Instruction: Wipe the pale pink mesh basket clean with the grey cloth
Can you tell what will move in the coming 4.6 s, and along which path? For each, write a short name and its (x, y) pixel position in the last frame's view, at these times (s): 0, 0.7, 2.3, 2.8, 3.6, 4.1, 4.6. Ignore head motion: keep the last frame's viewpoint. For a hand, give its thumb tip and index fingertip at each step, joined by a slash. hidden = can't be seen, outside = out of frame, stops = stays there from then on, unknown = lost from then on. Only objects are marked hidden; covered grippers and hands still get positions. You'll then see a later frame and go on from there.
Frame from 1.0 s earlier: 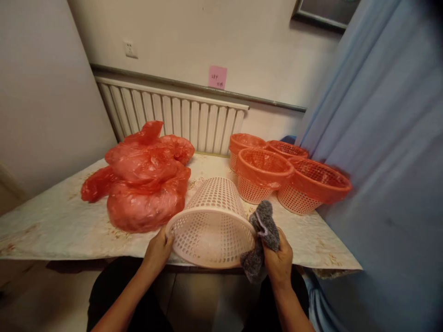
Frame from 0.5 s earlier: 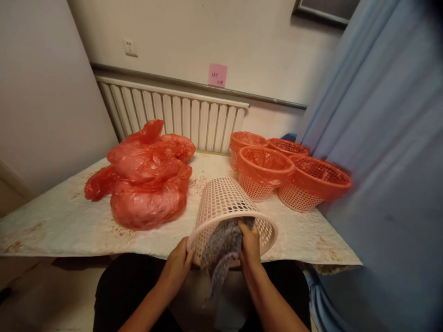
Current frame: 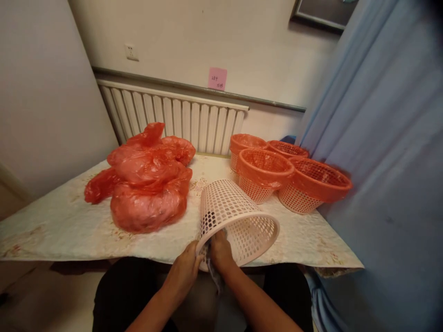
pale pink mesh basket: (234, 221) (235, 222) (241, 231) (241, 232) (221, 215) (225, 211) (222, 211)
grey cloth: (210, 251) (213, 258) (238, 257) (226, 243) (213, 227) (223, 231) (214, 255)
left hand: (201, 255)/(204, 246) (203, 264)/(203, 260) (206, 256)/(206, 261) (211, 266)/(207, 271) (199, 247)/(198, 250) (211, 255)/(212, 250) (207, 242)/(206, 246)
right hand: (212, 241)/(208, 232) (211, 241)/(207, 229) (231, 220)/(232, 214) unknown

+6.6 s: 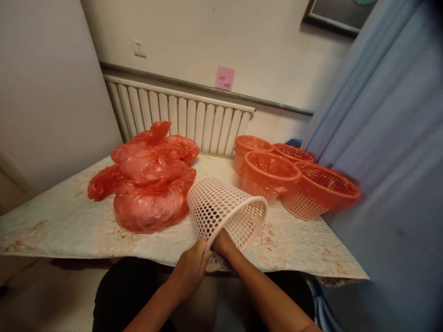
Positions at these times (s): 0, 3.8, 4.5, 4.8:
grey cloth: hidden hidden (233, 220) (242, 212)
left hand: (209, 250)/(208, 254) (201, 254)/(200, 258) (210, 242)/(213, 239) (210, 243)/(210, 247)

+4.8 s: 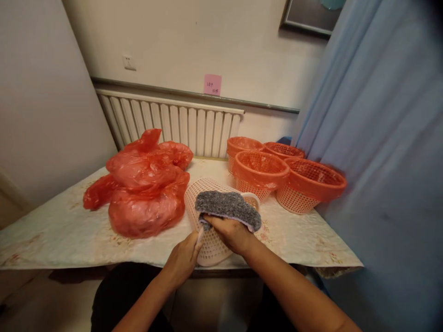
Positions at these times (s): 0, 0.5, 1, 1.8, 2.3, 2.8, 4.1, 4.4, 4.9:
pale pink mesh basket: (217, 219) (216, 220) (215, 220) (215, 223) (217, 221) (218, 222) (202, 223) (199, 223) (210, 228)
grey cloth: (228, 207) (254, 204) (247, 233) (240, 207) (253, 217) (250, 246) (237, 239) (233, 239) (240, 200)
left hand: (201, 241)/(201, 244) (198, 244)/(199, 250) (186, 244)/(187, 246) (196, 226)/(208, 207) (193, 229)/(206, 208) (185, 230)/(194, 211) (179, 225)/(190, 210) (171, 228)/(177, 212) (192, 228)/(200, 209)
right hand: (212, 222)/(201, 215) (254, 203)/(255, 192) (255, 225)/(260, 217) (225, 219)/(218, 211) (248, 225)/(246, 214) (259, 244)/(266, 233) (244, 237)/(251, 226) (241, 235)/(246, 223) (233, 215)/(224, 205)

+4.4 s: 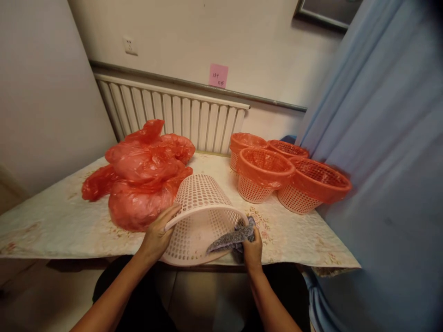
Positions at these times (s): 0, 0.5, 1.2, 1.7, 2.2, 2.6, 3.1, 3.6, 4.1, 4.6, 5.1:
pale pink mesh basket: (203, 220) (215, 226) (216, 224) (213, 230) (211, 228) (216, 225) (233, 223) (239, 214) stops
grey cloth: (235, 237) (247, 199) (251, 236) (252, 234) (249, 241) (246, 265) (261, 235) (251, 222) (272, 227) (247, 216) (240, 214)
left hand: (174, 224)/(181, 208) (196, 226)/(205, 207) (186, 236)/(194, 217) (181, 242)/(175, 251) (221, 244)/(226, 239) (226, 224)/(229, 239) (229, 223)/(234, 221) (225, 221)/(229, 224) (223, 220)/(226, 229) (217, 217)/(224, 220) (218, 218)/(225, 222)
right hand: (244, 233)/(249, 222) (239, 214)/(230, 203) (258, 234)/(264, 222) (254, 243)/(254, 229) (244, 255)/(243, 238) (258, 254)/(257, 245) (268, 235)/(267, 221) (233, 228)/(231, 214) (275, 221)/(273, 212) (227, 229)/(227, 211) (228, 217)/(230, 198)

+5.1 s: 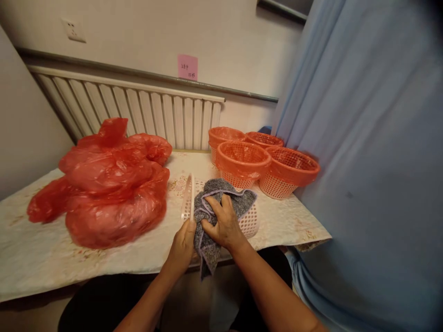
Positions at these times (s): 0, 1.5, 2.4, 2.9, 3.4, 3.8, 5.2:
pale pink mesh basket: (219, 214) (215, 217) (212, 217) (211, 214) (208, 220) (209, 218) (202, 216)
grey cloth: (217, 212) (216, 209) (241, 213) (212, 215) (243, 210) (238, 221) (226, 211)
left hand: (195, 220)/(203, 222) (197, 241)/(202, 248) (194, 210)/(201, 215) (189, 220)/(197, 229) (197, 244)/(204, 242) (189, 226)/(200, 224) (207, 222)/(211, 215)
right hand: (206, 216)/(205, 197) (213, 201)/(207, 190) (248, 207)/(246, 198) (201, 219)/(194, 205) (248, 199)/(246, 191) (243, 215)/(240, 205) (227, 207)/(222, 197)

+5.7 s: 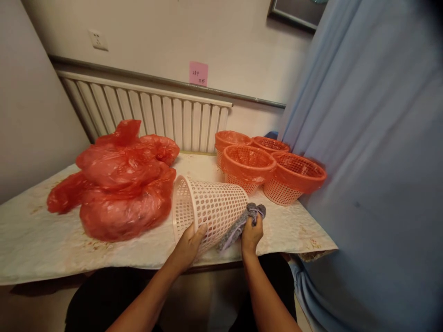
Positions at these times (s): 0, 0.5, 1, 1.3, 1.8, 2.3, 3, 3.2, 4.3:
grey cloth: (245, 223) (217, 230) (222, 210) (242, 208) (239, 231) (214, 225) (218, 224) (220, 223) (214, 239)
left hand: (207, 223)/(212, 220) (199, 227)/(211, 233) (200, 242)/(208, 249) (202, 247)/(212, 246) (198, 244)/(209, 245) (199, 251)/(210, 262) (204, 227)/(217, 228) (205, 230)/(215, 230) (198, 228)/(211, 233)
right hand: (252, 216)/(253, 210) (209, 248)/(203, 237) (220, 205)/(216, 193) (242, 199)/(241, 190) (241, 234)/(243, 223) (208, 236)/(202, 223) (211, 233)/(205, 220) (214, 230)/(208, 217) (207, 252)/(203, 240)

